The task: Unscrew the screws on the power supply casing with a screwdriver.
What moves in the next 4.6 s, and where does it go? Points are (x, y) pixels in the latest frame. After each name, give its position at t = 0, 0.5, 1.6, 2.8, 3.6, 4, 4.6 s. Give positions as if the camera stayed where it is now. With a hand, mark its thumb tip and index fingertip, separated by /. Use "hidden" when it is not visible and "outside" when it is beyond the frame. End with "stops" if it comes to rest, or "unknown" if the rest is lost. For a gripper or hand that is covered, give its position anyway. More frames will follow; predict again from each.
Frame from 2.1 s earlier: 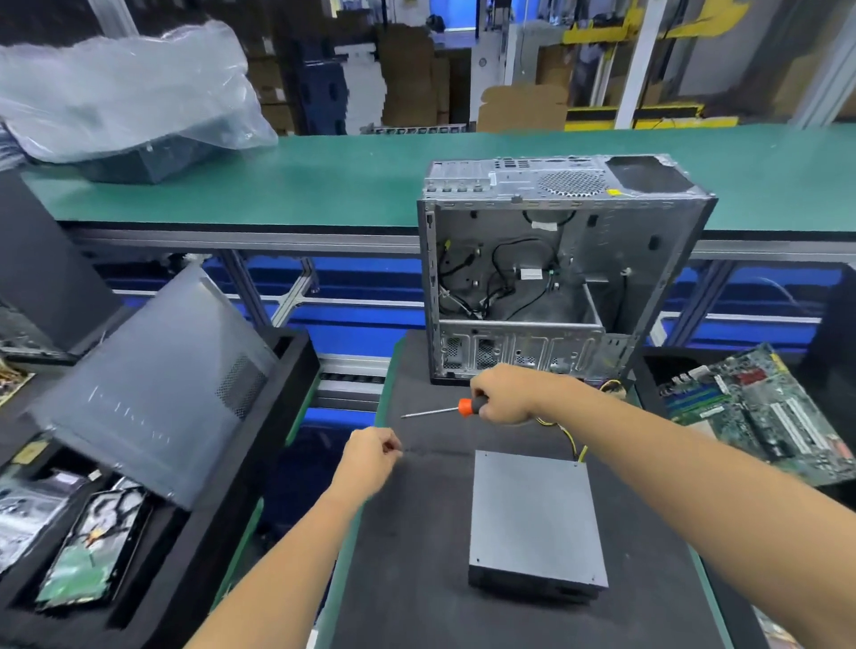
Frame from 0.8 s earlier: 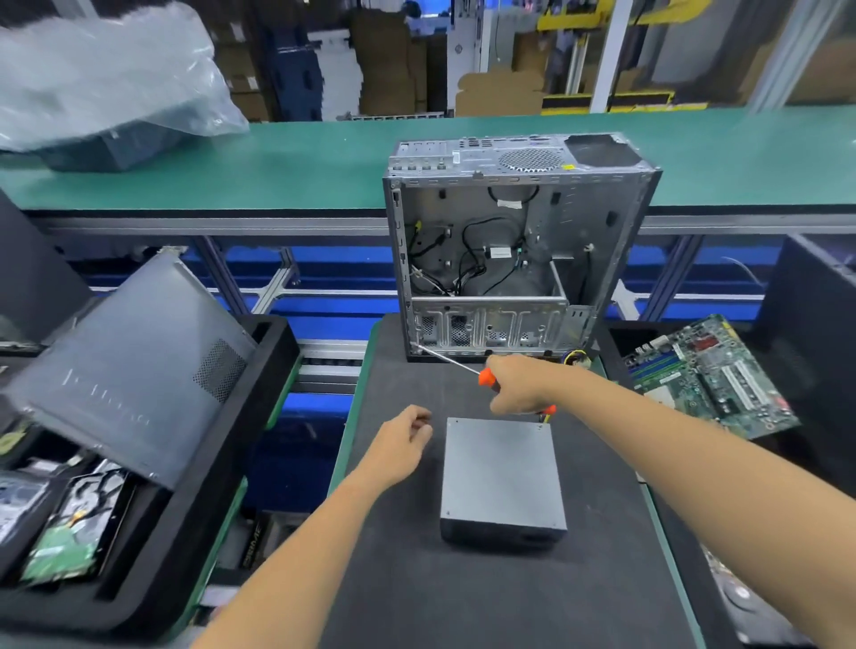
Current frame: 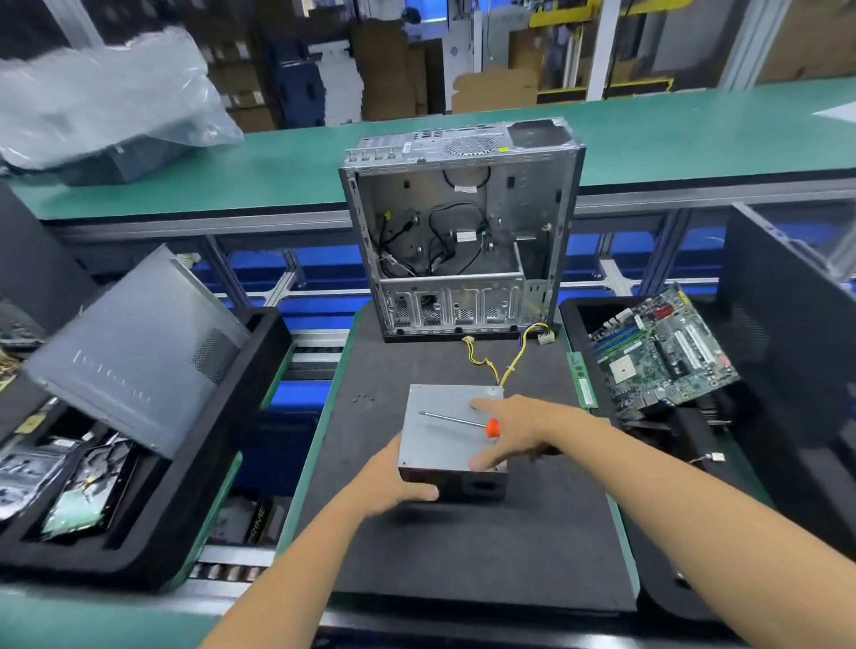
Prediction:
orange and black screwdriver: (490, 427) (485, 436) (484, 352) (444, 308) (428, 292) stops
gray metal power supply: (453, 442) (451, 437) (454, 374) (465, 380) stops
left hand: (438, 491)/(431, 429) (430, 475)/(430, 447) (429, 336)/(415, 344) (425, 346)/(421, 335) (420, 341)/(424, 339) stops
right hand: (471, 463)/(472, 401) (493, 473)/(479, 420) (472, 391)/(484, 341) (444, 310)/(448, 297) (417, 273)/(430, 269) (415, 267)/(431, 265) (412, 266)/(429, 265)

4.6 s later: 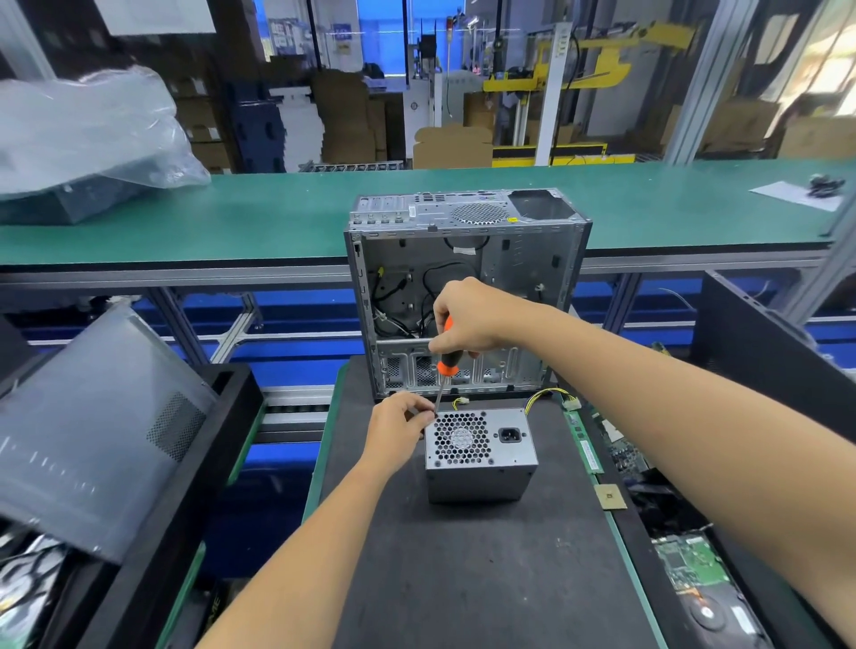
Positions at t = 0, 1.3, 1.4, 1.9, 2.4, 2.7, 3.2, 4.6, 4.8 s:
right hand: (436, 342)/(453, 339) (440, 338)/(454, 338) (442, 336)/(455, 339) (443, 342)/(456, 342) (444, 344)/(455, 340) (426, 355)/(433, 345) (419, 353)/(437, 343) (419, 342)/(425, 325) (441, 348)/(417, 337)

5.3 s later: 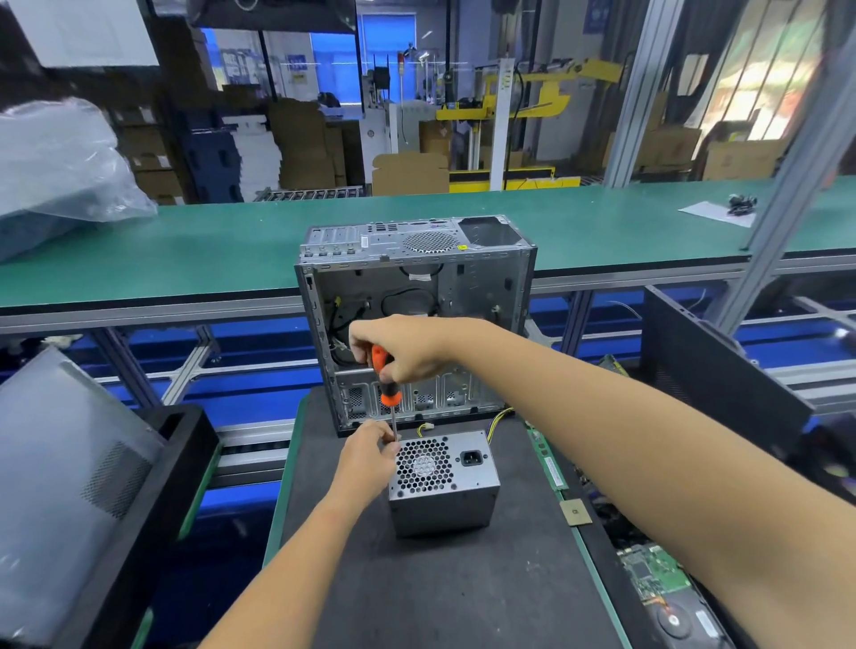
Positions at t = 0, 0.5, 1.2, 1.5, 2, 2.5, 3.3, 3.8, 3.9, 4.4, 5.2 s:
right hand: (388, 369)/(368, 356) (380, 378)/(363, 359) (359, 356)/(392, 361) (376, 371)/(369, 355) (384, 369)/(370, 373) (372, 375)/(374, 362) (393, 372)/(375, 362) (395, 371)/(377, 360) (381, 375)/(391, 361) (387, 369)/(374, 363) (385, 365)/(384, 354)

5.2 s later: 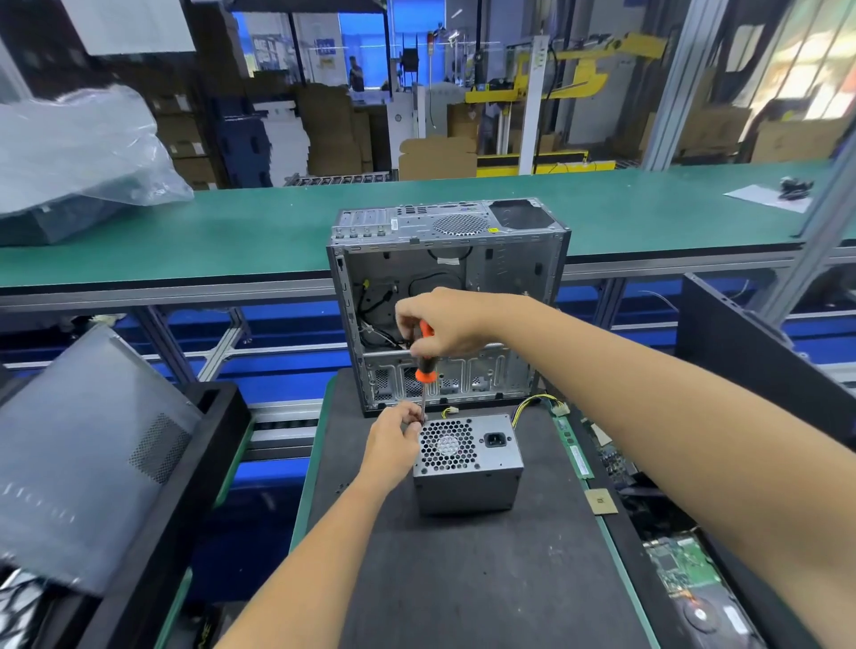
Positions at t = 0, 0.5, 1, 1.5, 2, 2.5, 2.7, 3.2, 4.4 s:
orange and black screwdriver: (427, 371) (425, 374) (425, 372) (424, 371) (431, 370) (443, 375) (444, 376) (469, 393) (444, 411)
left hand: (413, 421)/(426, 420) (415, 420)/(429, 421) (415, 422)/(427, 422) (415, 421)/(425, 424) (415, 417)/(423, 423) (419, 419)/(422, 422) (421, 420)/(424, 422) (422, 417)/(424, 422) (345, 457)/(357, 450)
right hand: (413, 346)/(413, 334) (402, 340)/(421, 333) (399, 336)/(432, 339) (401, 331)/(424, 335) (422, 332)/(428, 335) (438, 346)/(449, 340) (443, 347)/(451, 344) (478, 390)/(499, 388) (460, 433)/(451, 413)

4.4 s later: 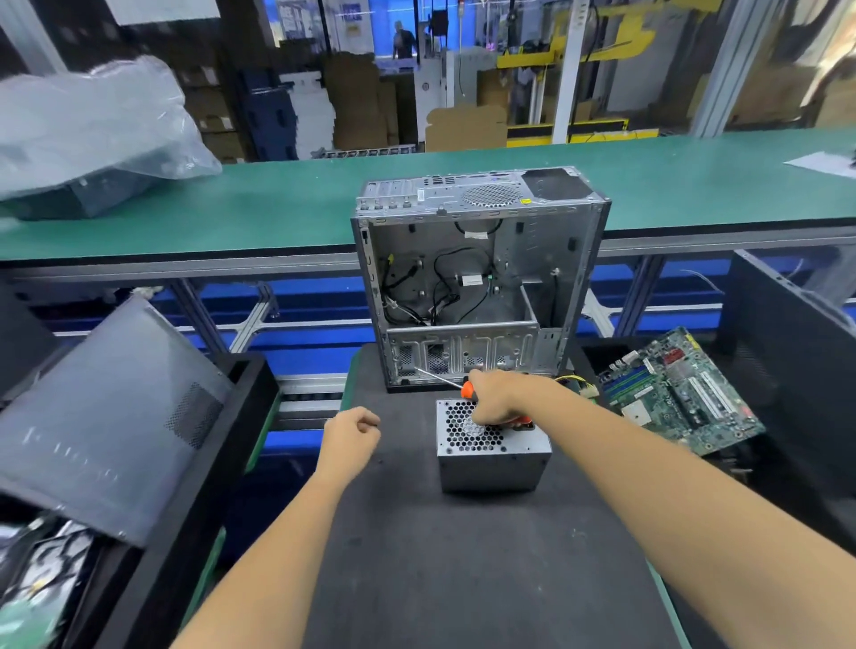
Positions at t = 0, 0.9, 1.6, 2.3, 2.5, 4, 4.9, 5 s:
orange and black screwdriver: (468, 389) (470, 390) (507, 335) (515, 345) (513, 347) (500, 349) (509, 349) (509, 352)
left hand: (368, 431)/(380, 424) (368, 465)/(373, 462) (483, 379)/(487, 379) (493, 395)/(497, 397) stops
right hand: (485, 412)/(475, 392) (486, 410)/(475, 394) (502, 323)/(506, 311) (507, 328)/(520, 319) (506, 328)/(520, 322) (508, 336)/(495, 332) (487, 317)/(512, 314) (489, 299)/(514, 308)

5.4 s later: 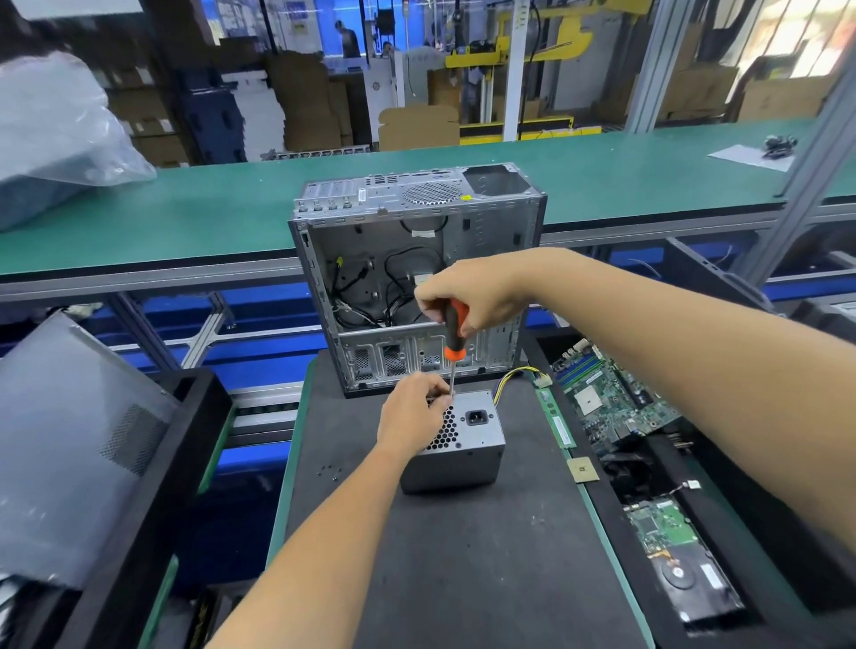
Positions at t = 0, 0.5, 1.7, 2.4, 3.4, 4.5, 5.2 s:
right hand: (463, 332)/(443, 316) (456, 319)/(439, 310) (438, 294)/(464, 301) (447, 323)/(426, 317) (423, 317)/(453, 315) (456, 333)/(442, 319) (455, 331)/(440, 312)

